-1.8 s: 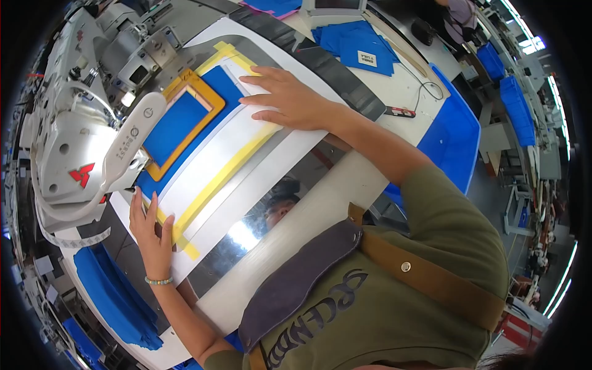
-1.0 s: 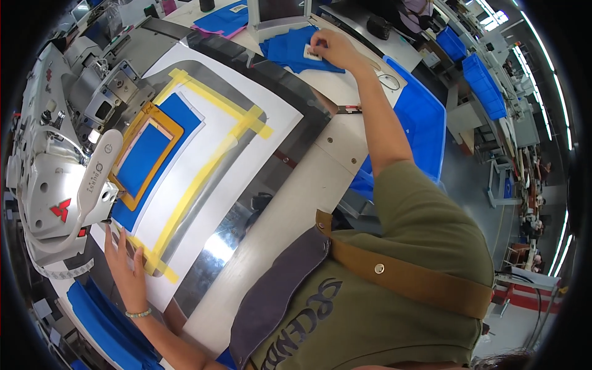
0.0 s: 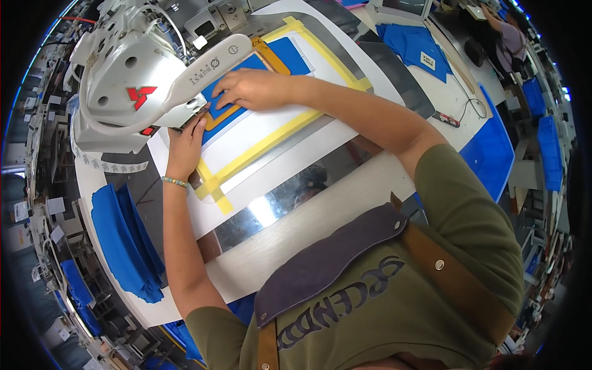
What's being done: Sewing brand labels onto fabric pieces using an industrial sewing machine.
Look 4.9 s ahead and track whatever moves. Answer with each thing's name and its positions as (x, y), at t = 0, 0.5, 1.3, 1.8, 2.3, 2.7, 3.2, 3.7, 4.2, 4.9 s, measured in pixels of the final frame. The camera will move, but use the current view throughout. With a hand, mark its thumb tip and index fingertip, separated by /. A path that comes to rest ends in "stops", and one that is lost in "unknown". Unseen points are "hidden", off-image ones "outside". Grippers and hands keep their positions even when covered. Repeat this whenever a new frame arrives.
long blue fabric panel: (250, 79) (250, 79) (250, 79) (250, 79) (250, 79) (250, 79) (250, 79) (250, 79) (250, 79) (248, 102)
small blue fabric piece with white label: (229, 90) (233, 85) (227, 88) (229, 89) (230, 87) (228, 82) (226, 80) (231, 100) (240, 114) (249, 107)
left hand: (202, 121)/(203, 109) (198, 114)/(198, 98) (188, 110)/(184, 97) (194, 114)/(192, 101) (184, 120)/(184, 109) (180, 125)/(177, 113) (178, 124)/(176, 113) (170, 128)/(169, 117) (182, 146)/(186, 135) (256, 138)/(257, 114)
right hand: (234, 102)/(219, 107) (230, 111)/(213, 121) (231, 103)/(219, 105) (231, 110)/(213, 117) (233, 112)/(215, 121) (231, 108)/(215, 117) (225, 109)/(211, 115) (226, 113)/(213, 115) (238, 111)/(224, 114) (284, 93)/(268, 84)

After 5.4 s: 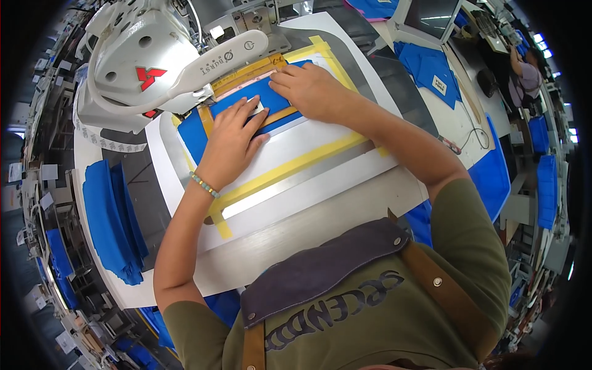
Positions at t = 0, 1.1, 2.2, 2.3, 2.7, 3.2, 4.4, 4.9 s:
long blue fabric panel: (245, 104) (207, 129) (201, 133) (200, 133) (195, 126) (195, 111) (205, 110) (241, 91)
small blue fabric piece with white label: (248, 105) (209, 123) (203, 129) (202, 129) (196, 123) (190, 112) (192, 110) (235, 87)
left hand: (263, 136)/(265, 110) (235, 144)/(231, 123) (221, 154)/(224, 131) (220, 154)/(224, 131) (217, 151)/(219, 130) (211, 131)/(213, 112) (154, 132)/(142, 126) (191, 122)/(176, 107)
right hand: (291, 96)/(274, 84) (245, 119)/(240, 108) (249, 145)/(236, 139) (249, 146)/(236, 140) (245, 140)/(233, 133) (258, 163)/(235, 157) (304, 160)/(283, 140) (276, 121)/(277, 111)

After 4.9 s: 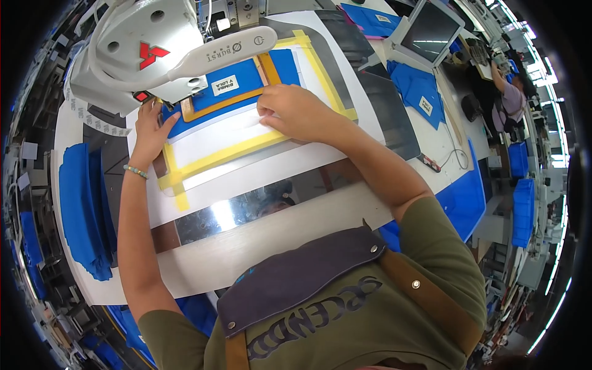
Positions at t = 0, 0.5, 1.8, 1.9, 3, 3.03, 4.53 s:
long blue fabric panel: (229, 91) (191, 99) (159, 329) (160, 327) hidden hidden hidden
small blue fabric piece with white label: (225, 85) (202, 85) (147, 340) stops
left hand: (176, 116)/(163, 98) (134, 111)/(137, 106) (125, 341)/(123, 340) (124, 341)/(120, 344) (162, 193)/(151, 169) (183, 179)/(174, 153) (217, 137)/(202, 112)
right hand: (263, 124)/(264, 114) (261, 130)/(257, 123) (278, 113)/(268, 109) (278, 114)/(268, 110) (249, 74)/(240, 78) (245, 67)/(235, 72) (237, 83)/(226, 87)

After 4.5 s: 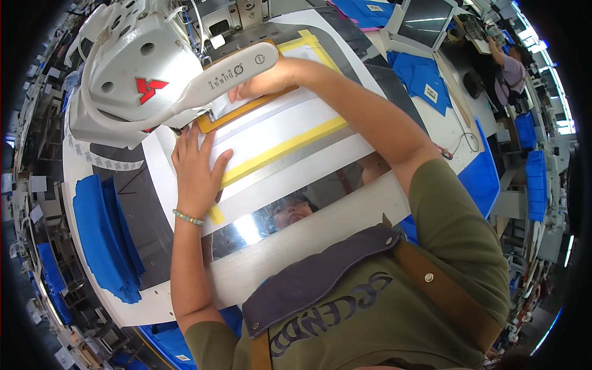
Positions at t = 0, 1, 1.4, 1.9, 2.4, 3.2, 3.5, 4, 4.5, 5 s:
long blue fabric panel: hidden hidden hidden hidden (100, 243) (101, 232) (101, 229) (101, 235) (91, 238) (97, 254)
right hand: (241, 95)/(230, 101) (282, 78)/(276, 88) (282, 83)/(282, 86) (215, 102)/(214, 107) (281, 72)/(273, 76) (288, 79)/(281, 88) (286, 83)/(279, 90) (284, 86)/(277, 94) (251, 156)/(237, 162) (134, 239)/(112, 238)

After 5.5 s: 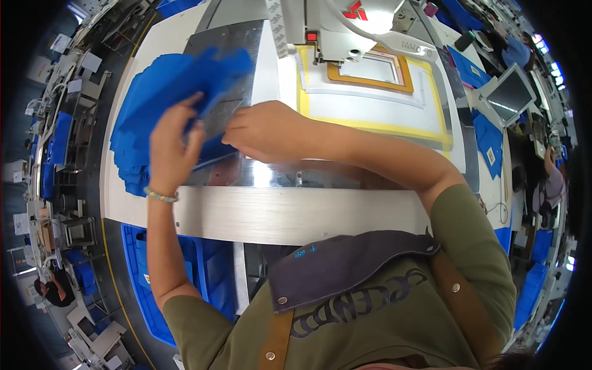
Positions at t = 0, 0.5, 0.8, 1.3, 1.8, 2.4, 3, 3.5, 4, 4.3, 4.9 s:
long blue fabric panel: (180, 97) (240, 120) (236, 127) (255, 92) (359, 70) (367, 71) stops
left hand: (193, 126)/(192, 115) (222, 166)/(220, 162) (194, 187)/(197, 178) (193, 151)/(203, 132) (289, 90)/(301, 79) (296, 108)/(304, 88) (297, 110)/(302, 86) (300, 112)/(302, 88) (235, 109)/(248, 95) (317, 111)/(332, 92) (445, 139)/(453, 133)
right hand: (247, 149)/(232, 141) (296, 135)/(286, 124) (301, 135)/(287, 128) (318, 101)/(319, 101) (411, 105)/(410, 101) (412, 118)/(414, 103) (408, 122)/(409, 102) (414, 122)/(415, 103) (421, 98)/(418, 86) (397, 78)/(400, 72) (499, 147)/(501, 146)

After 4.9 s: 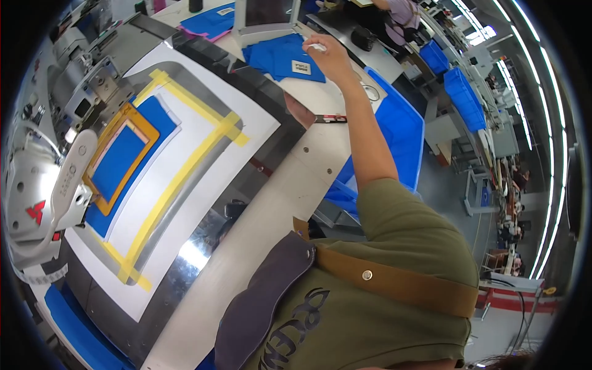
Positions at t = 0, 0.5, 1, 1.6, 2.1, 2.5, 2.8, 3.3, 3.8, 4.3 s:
small blue fabric piece with white label: (301, 65) (300, 68) (306, 64) (235, 111) (231, 180) (231, 180) (231, 180) (193, 154) (116, 168) (116, 164)
left hand: (254, 95)/(256, 82) (205, 341)/(179, 319) (188, 151)/(169, 123) (179, 198)/(165, 168) (131, 242)/(114, 228) (128, 242)/(112, 227) (125, 242)/(110, 226) (108, 254)/(93, 239) (98, 213)/(93, 201) (90, 208)/(87, 200)
right hand: (302, 49)/(304, 46) (298, 69)/(302, 64) (309, 59)/(313, 57) (232, 109)/(233, 105) (186, 153)/(172, 132) (185, 153)/(172, 132) (192, 130)/(183, 114) (196, 149)/(197, 138) (107, 163)/(103, 167) (123, 182)/(110, 194)

